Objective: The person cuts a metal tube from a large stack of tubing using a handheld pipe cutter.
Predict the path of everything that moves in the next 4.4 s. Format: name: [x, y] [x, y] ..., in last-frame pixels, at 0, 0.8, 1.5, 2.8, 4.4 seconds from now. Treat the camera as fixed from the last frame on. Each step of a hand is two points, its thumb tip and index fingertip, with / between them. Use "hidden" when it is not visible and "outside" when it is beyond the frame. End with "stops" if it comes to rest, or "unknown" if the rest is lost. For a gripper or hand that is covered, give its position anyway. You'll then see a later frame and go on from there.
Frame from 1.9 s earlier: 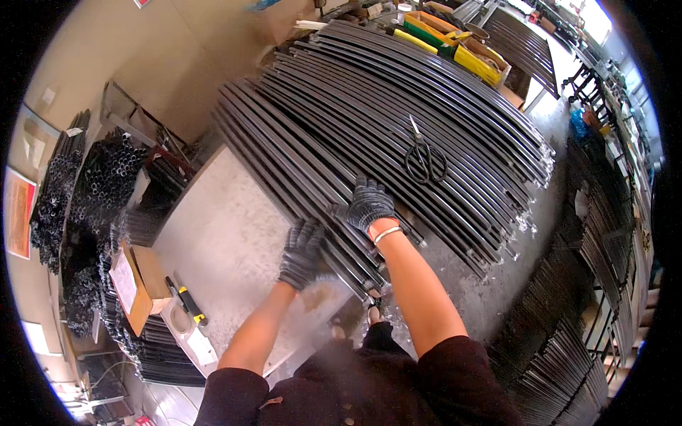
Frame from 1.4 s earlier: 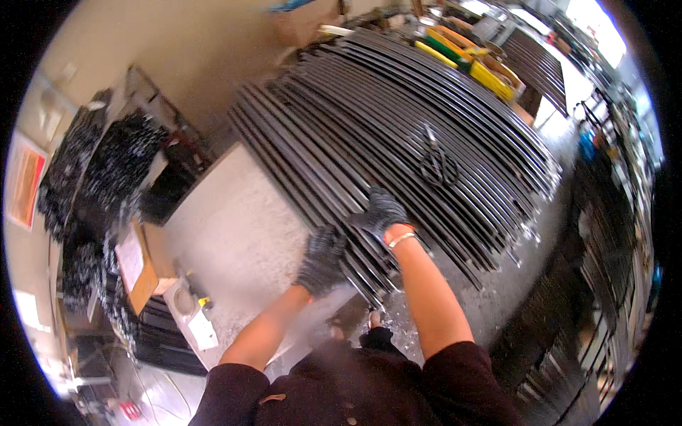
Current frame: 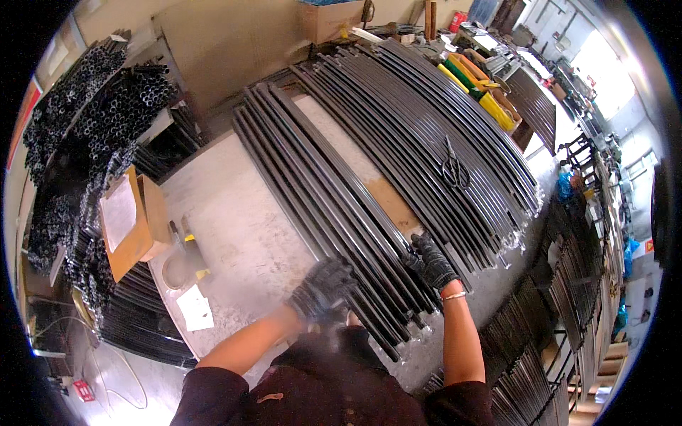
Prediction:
bunch of dark metal tubes: [325, 202] [341, 228] [341, 228] [341, 228] hidden
long dark metal tube: hidden [302, 255] [320, 279] [288, 261] [317, 279]
long dark metal tube: hidden hidden hidden [305, 237] [315, 262]
left hand: [344, 303]/[356, 284] [339, 300]/[334, 285] [326, 266]/[328, 254] [342, 269]/[329, 247] [352, 269]/[349, 243]
right hand: [407, 260]/[414, 239] [414, 365]/[410, 367] [365, 364]/[364, 365] [385, 355]/[382, 358] [401, 331]/[400, 324]

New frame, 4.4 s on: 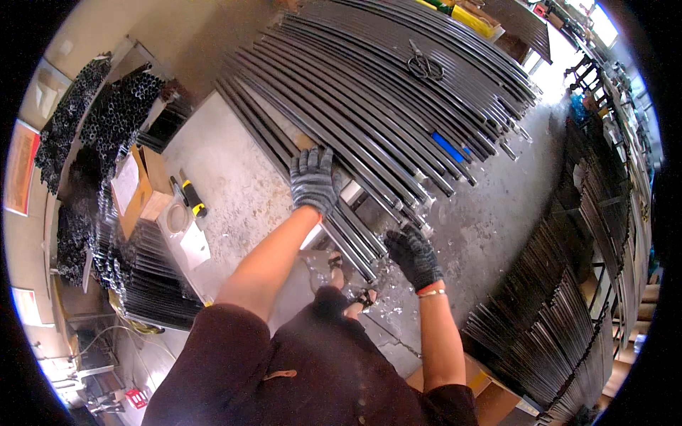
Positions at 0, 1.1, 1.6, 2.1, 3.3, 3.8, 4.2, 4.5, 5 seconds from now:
long dark metal tube: [286, 176] [283, 178] [288, 171] [289, 159] stops
left hand: [336, 175]/[326, 149] [338, 178]/[332, 158] [339, 175]/[330, 153] [335, 154]/[318, 132] [337, 155]/[324, 135] [342, 155]/[321, 137] [347, 155]/[338, 134] [350, 154]/[340, 138] [355, 157]/[338, 137]
right hand: [405, 240]/[403, 233] [386, 238]/[385, 221] [420, 288]/[418, 268] [393, 241]/[394, 234] [438, 261]/[439, 250] [398, 232]/[401, 229] [432, 251]/[431, 237] [397, 227]/[394, 217] [398, 237]/[399, 230]

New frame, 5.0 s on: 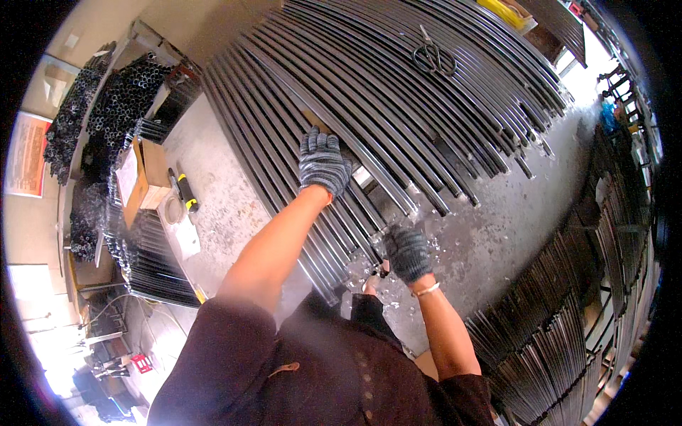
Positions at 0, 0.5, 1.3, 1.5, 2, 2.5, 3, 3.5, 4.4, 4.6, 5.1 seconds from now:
left hand: [347, 157]/[329, 134] [341, 167]/[340, 147] [343, 170]/[335, 144] [353, 165]/[342, 141] [354, 168]/[344, 142] [358, 151]/[343, 130] [361, 157]/[358, 136] [363, 160]/[358, 133] [367, 160]/[375, 138] [368, 152]/[367, 137] [386, 134]/[374, 124]
right hand: [385, 247]/[389, 239] [412, 260]/[416, 244] [386, 248]/[390, 241] [391, 275]/[395, 271] [416, 258]/[419, 239] [398, 227]/[402, 222] [429, 263]/[428, 243] [397, 220]/[400, 212] [471, 282]/[474, 269] [458, 263]/[458, 254] [451, 210]/[450, 200]

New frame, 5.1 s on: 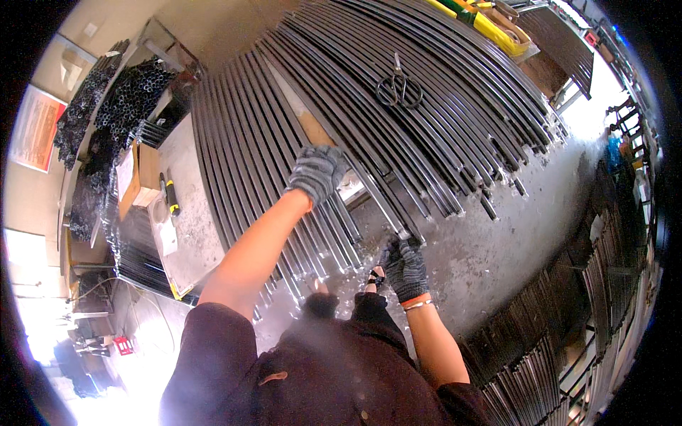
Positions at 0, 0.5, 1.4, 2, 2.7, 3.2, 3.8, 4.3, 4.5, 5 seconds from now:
black scissors: [399, 85] [399, 85] [399, 85] [399, 85] [401, 79] [422, 70] [386, 303] [339, 304] [341, 299] [333, 308]
long dark metal tube: hidden [366, 168] [366, 168] [342, 133] [231, 159] [223, 219] [227, 243] [242, 229] [233, 240] [230, 249]
left hand: [344, 166]/[336, 154] [337, 157]/[325, 133] [335, 160]/[325, 136] [376, 165]/[377, 164] [310, 287]/[313, 275] [282, 304]/[283, 292] [289, 315]/[265, 309] [317, 291]/[313, 284] [313, 298]/[317, 295] [299, 305]/[297, 296]
right hand: [402, 245]/[403, 235] [378, 259]/[381, 248] [395, 279]/[391, 260] [436, 311]/[437, 300] [396, 88]/[398, 53] [419, 76]/[424, 82] [387, 304]/[382, 288] [350, 287]/[357, 300] [347, 285]/[354, 297] [333, 286]/[345, 301]

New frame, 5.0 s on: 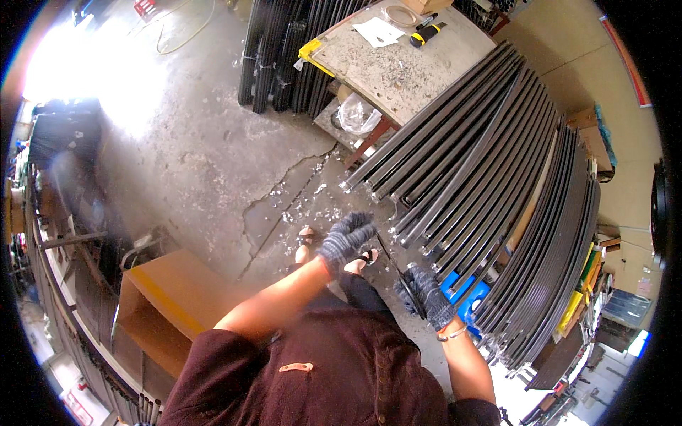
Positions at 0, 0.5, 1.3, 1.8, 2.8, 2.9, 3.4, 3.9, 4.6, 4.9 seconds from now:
black scissors: [401, 276] [421, 270] [410, 253] [459, 303] [428, 318] [433, 318] [420, 315] [450, 345] [453, 336] [458, 339]
long dark metal tube: hidden hidden hidden hidden hidden hidden [493, 229] [505, 237] [524, 256] [518, 252]
left hand: [374, 229]/[372, 217] [380, 222]/[381, 222] [379, 250]/[379, 248] [411, 256]/[415, 240] [404, 281]/[400, 284] [404, 284]/[400, 286] [400, 304]/[403, 295] [443, 289]/[440, 286] [451, 312]/[450, 304] [443, 306]/[445, 298]
right hand: [417, 263]/[403, 279] [438, 265]/[421, 272] [412, 252]/[412, 257] [471, 312]/[458, 318] [425, 329]/[429, 321] [427, 329]/[434, 320] [418, 329]/[427, 322] [457, 354]/[446, 356] [456, 353]/[449, 350] [459, 359]/[457, 354]

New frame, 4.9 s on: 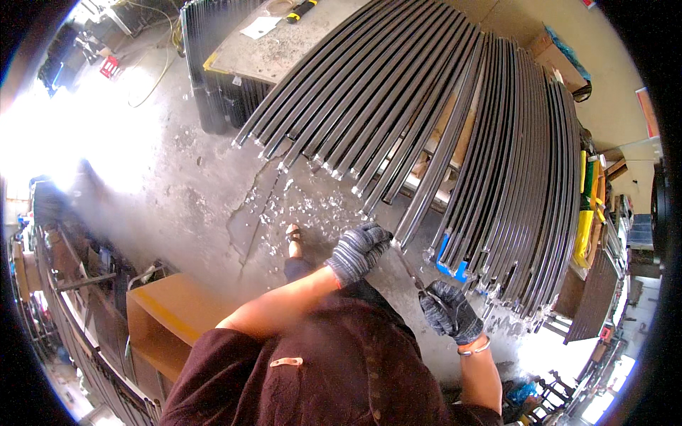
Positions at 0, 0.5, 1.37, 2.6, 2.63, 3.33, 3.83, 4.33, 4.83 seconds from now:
black scissors: [419, 284] [441, 179] [437, 189] [401, 280] [401, 280] [385, 284] [390, 255] [394, 251] [413, 246]
long dark metal tube: [443, 152] [439, 151] [430, 152] [423, 156] stops
left hand: [384, 245]/[386, 236] [384, 250]/[383, 236] [374, 261]/[387, 250] [369, 265]/[369, 268] [368, 265]/[369, 268] [358, 280]/[363, 275] [354, 215]/[352, 210] [356, 221]/[351, 220] [358, 220]/[356, 214]
right hand: [426, 308]/[424, 304] [416, 193]/[425, 190] [414, 194]/[417, 180] [403, 276]/[402, 278] [402, 279]/[402, 278] [390, 292]/[396, 291] [405, 259]/[392, 272] [406, 237]/[394, 257] [426, 241]/[416, 253]

